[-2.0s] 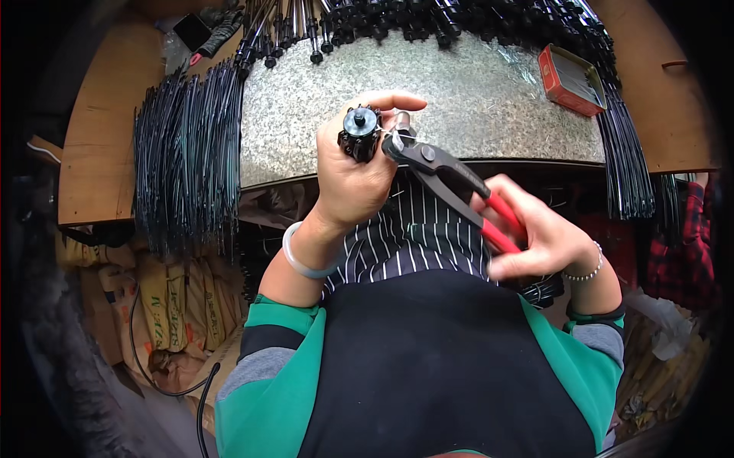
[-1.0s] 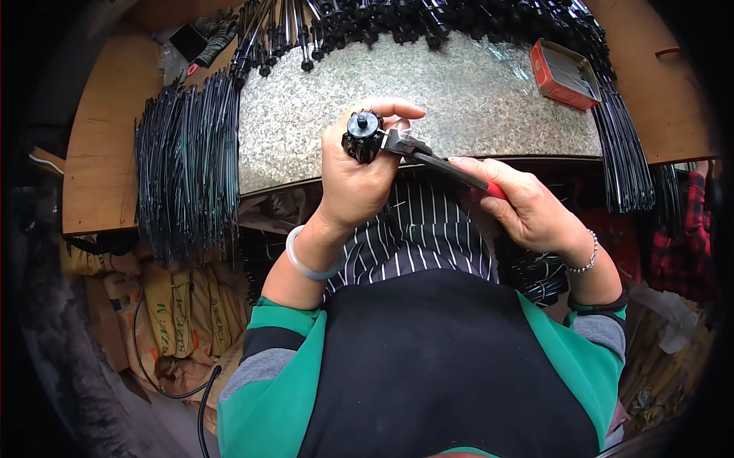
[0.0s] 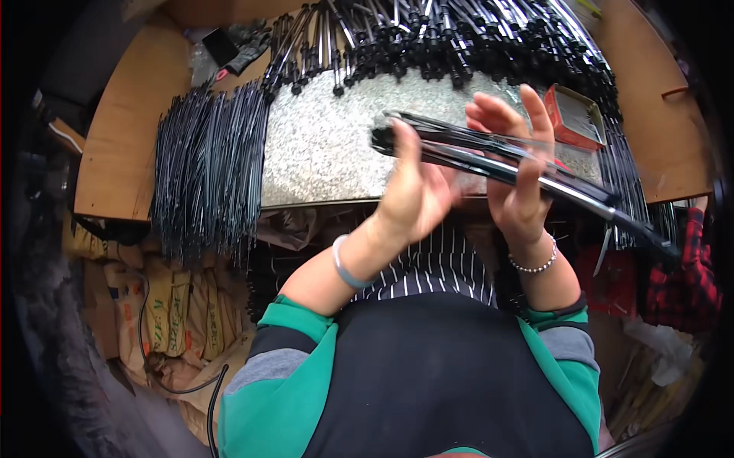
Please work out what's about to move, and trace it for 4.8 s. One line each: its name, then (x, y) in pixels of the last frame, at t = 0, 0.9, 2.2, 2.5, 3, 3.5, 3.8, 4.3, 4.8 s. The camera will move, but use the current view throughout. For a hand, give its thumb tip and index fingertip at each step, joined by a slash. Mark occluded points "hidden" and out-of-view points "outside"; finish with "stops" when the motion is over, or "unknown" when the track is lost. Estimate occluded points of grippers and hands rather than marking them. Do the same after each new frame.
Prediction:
red-handled pliers: (509, 155) (539, 156) stops
black folding umbrella frame: (505, 166) (440, 54) (434, 57) (432, 54) (432, 63) (428, 62) (429, 62) (425, 55) (475, 81)
left hand: (406, 117)/(464, 135) (458, 32)/outside (442, 48)/outside (437, 46)/outside (447, 62)/(424, 18) (447, 68)/(418, 21) (444, 68)/(420, 18) (459, 55)/(421, 4) unknown
right hand: (537, 154)/(521, 92) (444, 104)/(476, 54) (446, 97)/(464, 81) (462, 102)/(469, 90) (452, 126)/(456, 82) (444, 125)/(447, 85) (447, 119)/(452, 77) (432, 107)/(459, 54) (484, 99)/(476, 37)

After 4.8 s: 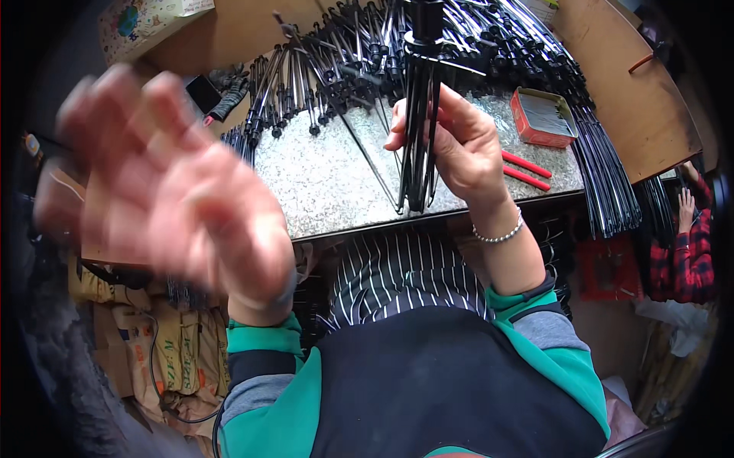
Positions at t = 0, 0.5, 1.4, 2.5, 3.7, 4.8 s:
black folding umbrella frame: (421, 109) (411, 116) (417, 113) (398, 101) (387, 102) (391, 227)
left hand: (189, 190)/(52, 174) (403, 108)/(407, 37) (415, 112)/(422, 52) (403, 76)/(392, 28) (421, 94)/(409, 43) (415, 227)/(421, 203)
right hand: (430, 124)/(418, 67) (421, 137)/(394, 115) (419, 163)/(421, 124) (411, 139)/(414, 120) (409, 149)/(411, 127) (404, 243)/(412, 227)

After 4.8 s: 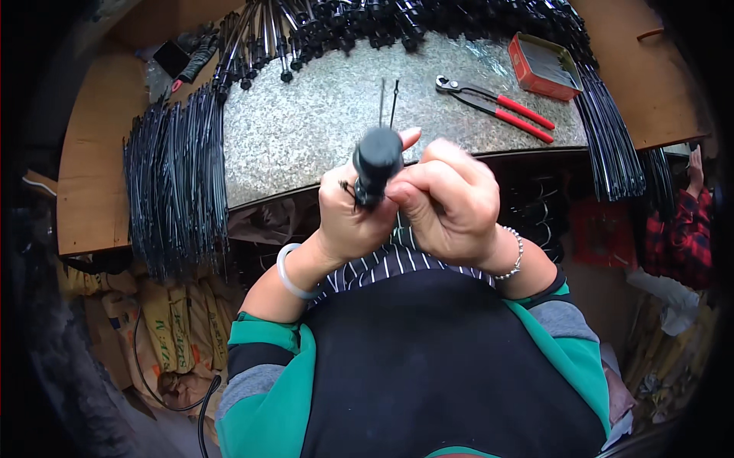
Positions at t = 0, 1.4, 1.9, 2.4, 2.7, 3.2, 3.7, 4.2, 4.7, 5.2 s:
red-handled pliers: (495, 106) (421, 184) (420, 213) (418, 194) (412, 184) (433, 171) (490, 105) stops
black folding umbrella frame: (373, 177) (319, 145) (318, 154) (323, 149) (325, 151) (348, 149) (339, 163) (400, 203) (586, 156) (610, 138)
left hand: (402, 177)/(409, 148) (362, 139)/(371, 112) (362, 147)/(372, 115) (367, 148)/(380, 122) (370, 154)/(385, 130) (371, 158)/(384, 118) (329, 107)/(342, 64) (219, 106)/(282, 48) (291, 101)/(302, 69) (356, 107)/(366, 85)
right hand: (388, 197)/(399, 176) (464, 237)/(474, 219) (454, 276)/(435, 230) (448, 236)/(425, 172) (451, 216)/(421, 169) (460, 198)/(469, 176) (444, 188)/(432, 132) (449, 258)/(436, 215) (583, 159)/(580, 149) (581, 143)/(587, 126)

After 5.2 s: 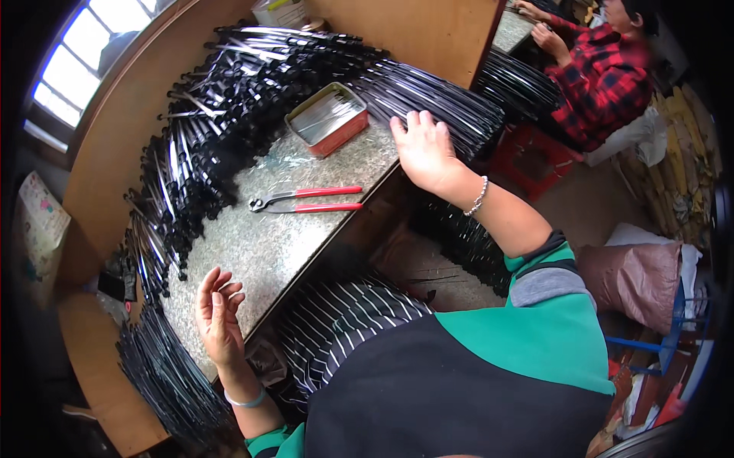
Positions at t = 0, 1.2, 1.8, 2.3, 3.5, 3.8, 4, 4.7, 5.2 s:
red-handled pliers: (304, 202) (313, 166) (308, 194) stops
bunch of black umbrella ribs: hidden hidden (102, 336) (169, 278) (263, 304) (209, 302) (186, 322) (150, 299) (121, 337)
left hand: (214, 295)/(213, 271) (168, 335)/(159, 340) (115, 342)/(113, 346) (214, 296)/(197, 284) (355, 373)/(360, 373) (204, 323)/(135, 331) (156, 300)/(116, 286) (99, 307)/(80, 302) (83, 350)/(65, 347)
right hand: (406, 142)/(399, 122) (328, 171)/(320, 151) (256, 241)/(241, 220) (137, 329)/(138, 309) (289, 341)/(278, 337) (303, 347)/(288, 338) (302, 344)/(290, 341) (341, 242)/(337, 249) (384, 189)/(384, 200)

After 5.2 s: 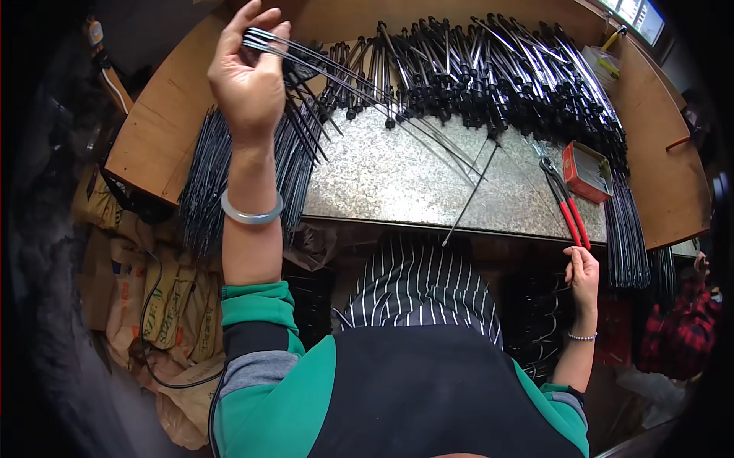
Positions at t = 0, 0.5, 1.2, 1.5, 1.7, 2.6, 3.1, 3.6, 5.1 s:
bunch of black umbrella ribs: (338, 80) (411, 133) (477, 138) (521, 128) (517, 127) (464, 120) (476, 145) (516, 131) (491, 161)
small bunch of black umbrella ribs: hidden hidden hidden hidden hidden (321, 111) (414, 116) hidden hidden
left hand: (277, 30)/(261, 2) (406, 85)/(394, 45) (473, 123)/(433, 48) (397, 133)/(365, 104) (300, 145)/(283, 143) (292, 44)/(327, 46) (439, 104)/(445, 114) (464, 188)/(426, 132) (478, 70)/(498, 77)
right hand: (575, 249)/(564, 254) (539, 267)/(525, 269) (526, 231)/(499, 207) (557, 201)/(530, 174) (543, 180)/(519, 152) (470, 164)/(456, 141) (487, 186)/(465, 170) (534, 180)/(512, 168) (522, 273)/(513, 271)

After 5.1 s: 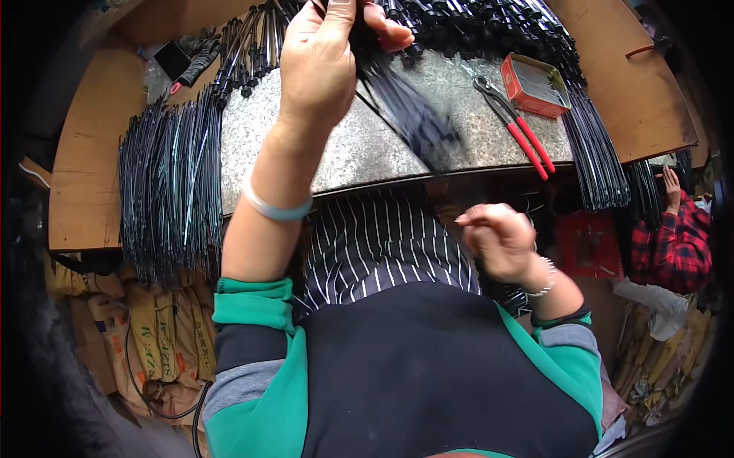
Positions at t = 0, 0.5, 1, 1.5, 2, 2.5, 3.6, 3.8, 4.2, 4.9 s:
bunch of black umbrella ribs: (392, 97) (400, 140) (405, 131) (400, 133) (408, 137) (410, 138) (414, 143) stops
short thin metal wire: hidden hidden hidden hidden hidden hidden (441, 140) (437, 141) (430, 139) (422, 139)
left hand: outside (405, 103)/(411, 95) (404, 143)/(396, 123) (390, 136)/(431, 128) (411, 144)/(452, 136) (412, 149)/(457, 141) (429, 152)/(454, 150) (429, 152)/(458, 148) (416, 153)/(453, 145) (416, 152)/(452, 145)
right hand: (473, 221)/(461, 220) (446, 172)/(449, 168) (386, 132)/(381, 121) (403, 136)/(399, 119) (524, 72)/(526, 69) (510, 86)/(511, 78) (452, 149)/(445, 135) (454, 144)/(446, 132) (447, 144)/(440, 131) (448, 145)/(437, 131)

